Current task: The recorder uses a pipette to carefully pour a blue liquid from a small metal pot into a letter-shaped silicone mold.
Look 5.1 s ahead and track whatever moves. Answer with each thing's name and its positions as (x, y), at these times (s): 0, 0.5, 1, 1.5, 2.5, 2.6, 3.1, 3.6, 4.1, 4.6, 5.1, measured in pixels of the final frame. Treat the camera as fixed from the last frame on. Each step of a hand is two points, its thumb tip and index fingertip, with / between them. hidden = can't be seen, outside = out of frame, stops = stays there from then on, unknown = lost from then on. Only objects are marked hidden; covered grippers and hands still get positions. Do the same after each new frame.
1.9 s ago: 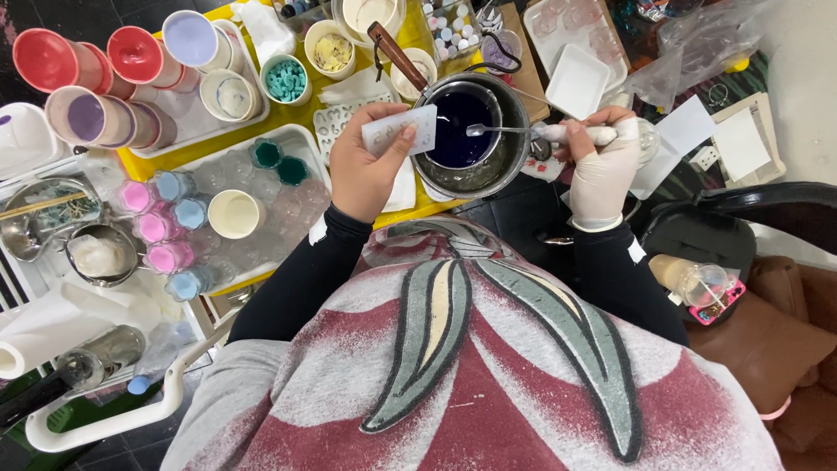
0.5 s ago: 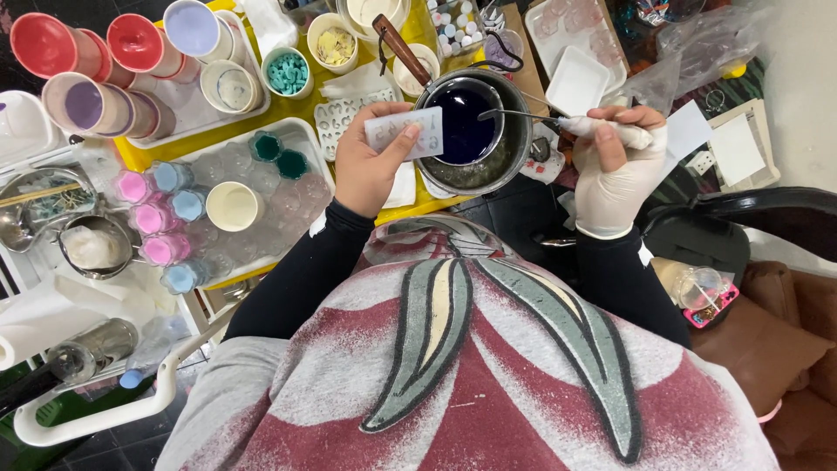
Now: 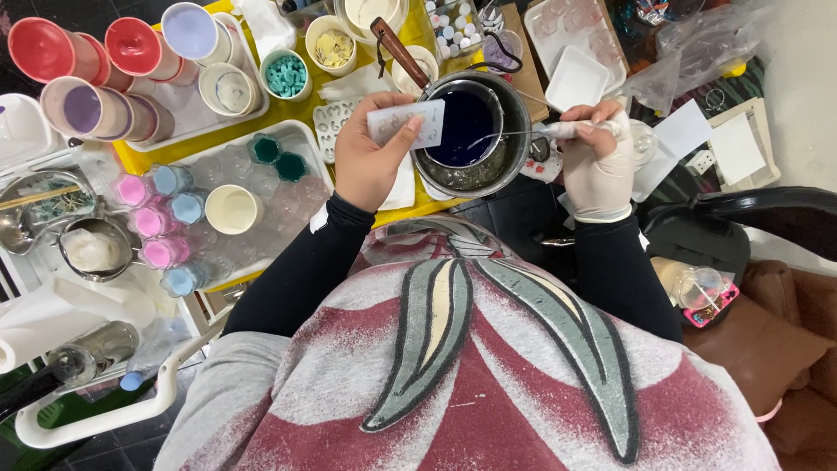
translucent silicone number mold: (405, 126) (409, 132) (419, 136) (421, 139) (426, 136) (424, 135) (421, 132) (418, 127) (426, 131) stops
left hand: (415, 124)/(407, 103) (418, 132)/(411, 113) (427, 131)/(422, 111) (430, 135)/(426, 114) (434, 132)/(431, 110) (432, 131)/(428, 109) (429, 128)/(424, 107) (425, 123)/(421, 101) (433, 128)/(430, 103) stops
right hand: (578, 129)/(595, 119) (585, 127)/(602, 119) (596, 122)/(614, 113) (580, 116)/(600, 104) (578, 124)/(598, 117) (575, 128)/(595, 122) (584, 122)/(602, 114) (579, 134)/(596, 127) (575, 127)/(590, 119) (596, 125)/(611, 118) (575, 134)/(592, 126)

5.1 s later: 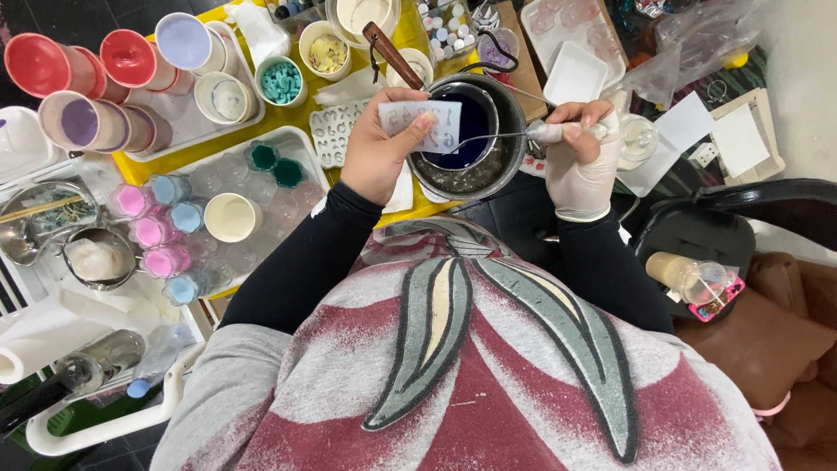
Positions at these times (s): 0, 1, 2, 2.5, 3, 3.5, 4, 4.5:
translucent silicone number mold: (420, 126) (400, 129) (393, 133) (393, 133) (398, 135) (420, 130) stops
long metal spoon with white wrapped handle: (530, 133) (523, 129) (568, 122) (547, 119) (552, 122) (535, 122) (531, 131) (531, 129)
left hand: (427, 121)/(422, 98) (402, 128)/(391, 110) (395, 131)/(381, 111) (393, 131)/(381, 113) (399, 135)/(387, 117) (423, 128)/(412, 107) stops
right hand: (571, 129)/(588, 121) (539, 142)/(555, 139) (601, 110)/(630, 111) (577, 120)/(600, 119) (586, 125)/(608, 124) (579, 126)/(607, 118) (572, 125)/(598, 119) (571, 126)/(598, 122)

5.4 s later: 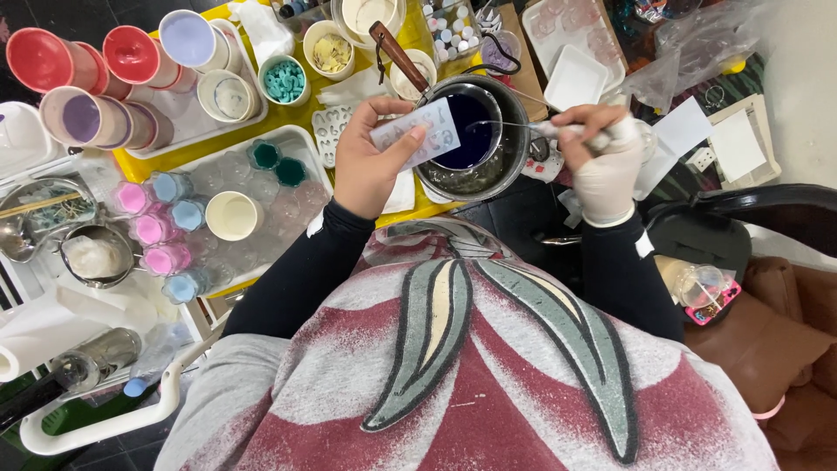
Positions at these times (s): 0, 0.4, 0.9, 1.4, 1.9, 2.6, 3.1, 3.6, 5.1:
long metal spoon with white wrapped handle: (539, 127) (515, 135) (540, 134) (542, 143) (557, 137) (519, 159) (541, 141) (526, 141) (510, 145)
left hand: (419, 135)/(408, 111) (415, 143)/(403, 119) (411, 137)/(396, 110) (422, 138)/(407, 115) (417, 138)/(403, 116) (417, 132)/(399, 107) (422, 134)/(408, 109) (406, 139)/(386, 112) (397, 137)/(391, 113)
right hand: (564, 133)/(587, 134) (529, 150)/(545, 151) (558, 146)/(579, 142) (560, 157)/(580, 161) (590, 144)/(616, 144) (543, 170)/(567, 172) (581, 127)/(599, 123) (547, 155)/(560, 161) (521, 152)/(535, 150)

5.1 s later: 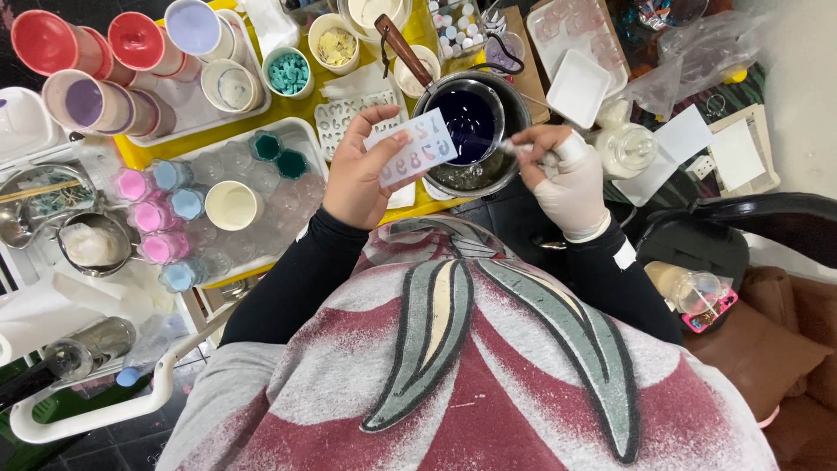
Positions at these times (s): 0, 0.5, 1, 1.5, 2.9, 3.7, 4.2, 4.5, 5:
translucent silicone number mold: (412, 147) (409, 166) (409, 172) (401, 179) (407, 163) (413, 159) (406, 154) (392, 154) (387, 154)
long metal spoon with white wrapped handle: (513, 148) (518, 131) (511, 145) (510, 138) (532, 87) (535, 89) (532, 95) (526, 107) (529, 98)
left hand: (400, 137)/(395, 112) (327, 130)/(390, 118) (326, 141)/(399, 136) (322, 136)/(402, 146) (326, 141)/(408, 128) (362, 136)/(411, 120) (354, 133)/(406, 116) (339, 135)/(389, 116) (334, 138)/(383, 118)
right hand: (523, 155)/(537, 153) (533, 138)/(544, 135) (527, 148)/(540, 143) (525, 150)/(538, 133) (556, 85)/(573, 71) (553, 81)/(569, 69) (547, 99)/(563, 90) (541, 92)/(555, 85) (541, 96)/(557, 86)

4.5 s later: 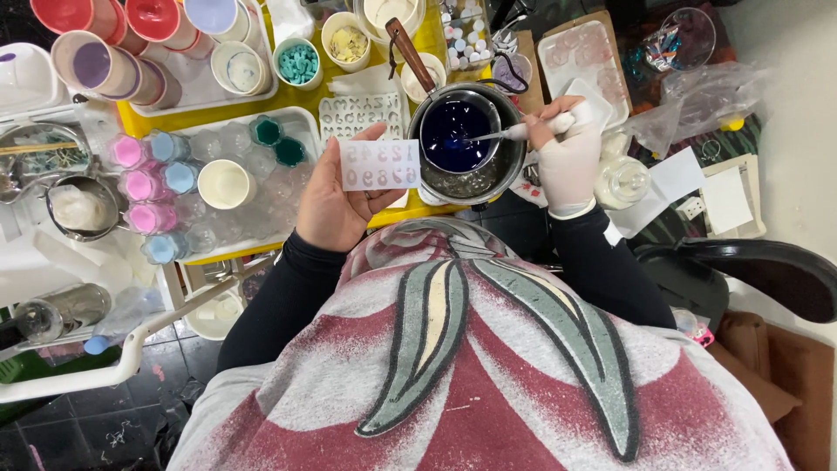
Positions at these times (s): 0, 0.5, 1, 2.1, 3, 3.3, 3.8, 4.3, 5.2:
translucent silicone number mold: (381, 165) (375, 164) (377, 164) (436, 141) (433, 142) (433, 141) (432, 142) (423, 143) (392, 130)
long metal spoon with white wrapped handle: (515, 132) (519, 125) (520, 122) (556, 127) (543, 137) (543, 145) (538, 147) (575, 121) (538, 117)
left hand: (329, 141)/(381, 128) (324, 144)/(375, 128) (326, 141)/(377, 125) (385, 112)/(438, 109) (380, 114)/(436, 109) (379, 114)/(435, 109) (377, 115)/(432, 111) (369, 119)/(421, 113) (337, 113)/(384, 102)
right hand: (531, 120)/(545, 115) (531, 124)/(547, 116) (550, 108)/(567, 105) (591, 113)/(617, 111) (570, 122)/(604, 119) (568, 134)/(599, 133) (561, 144)/(592, 147) (610, 113)/(638, 115) (573, 97)/(594, 92)

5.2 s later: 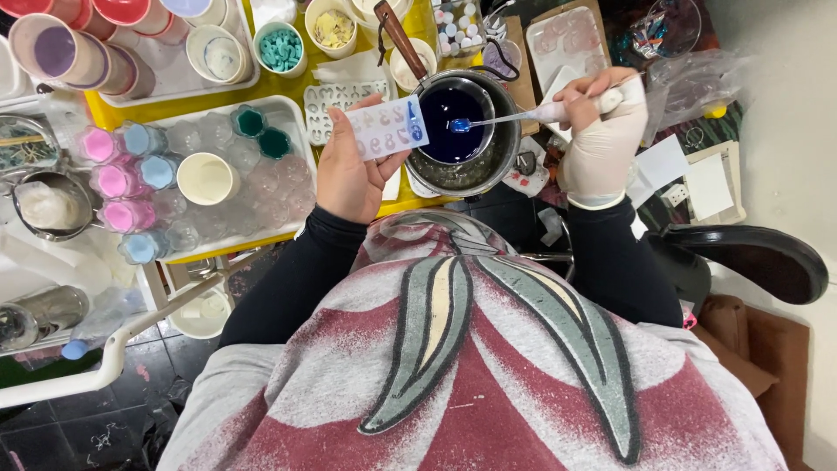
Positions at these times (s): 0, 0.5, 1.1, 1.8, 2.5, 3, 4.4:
translucent silicone number mold: (387, 128) (413, 129) (414, 131) (407, 140) (401, 146) (403, 134) (424, 140)
long metal spoon with white wrapped handle: (536, 114) (531, 119) (528, 115) (530, 120) (518, 122) (550, 110) (523, 123)
left hand: (330, 111)/(379, 99) (356, 106)/(407, 99) (358, 107)/(410, 102) (350, 116)/(404, 109) (347, 124)/(399, 116) (351, 115)/(400, 106) (373, 114)/(425, 106)
right hand: (572, 93)/(593, 89) (568, 99)/(590, 96) (561, 96)/(585, 93) (554, 112)/(573, 110) (544, 109)/(564, 109) (592, 91)/(619, 87) (554, 108)/(577, 110)

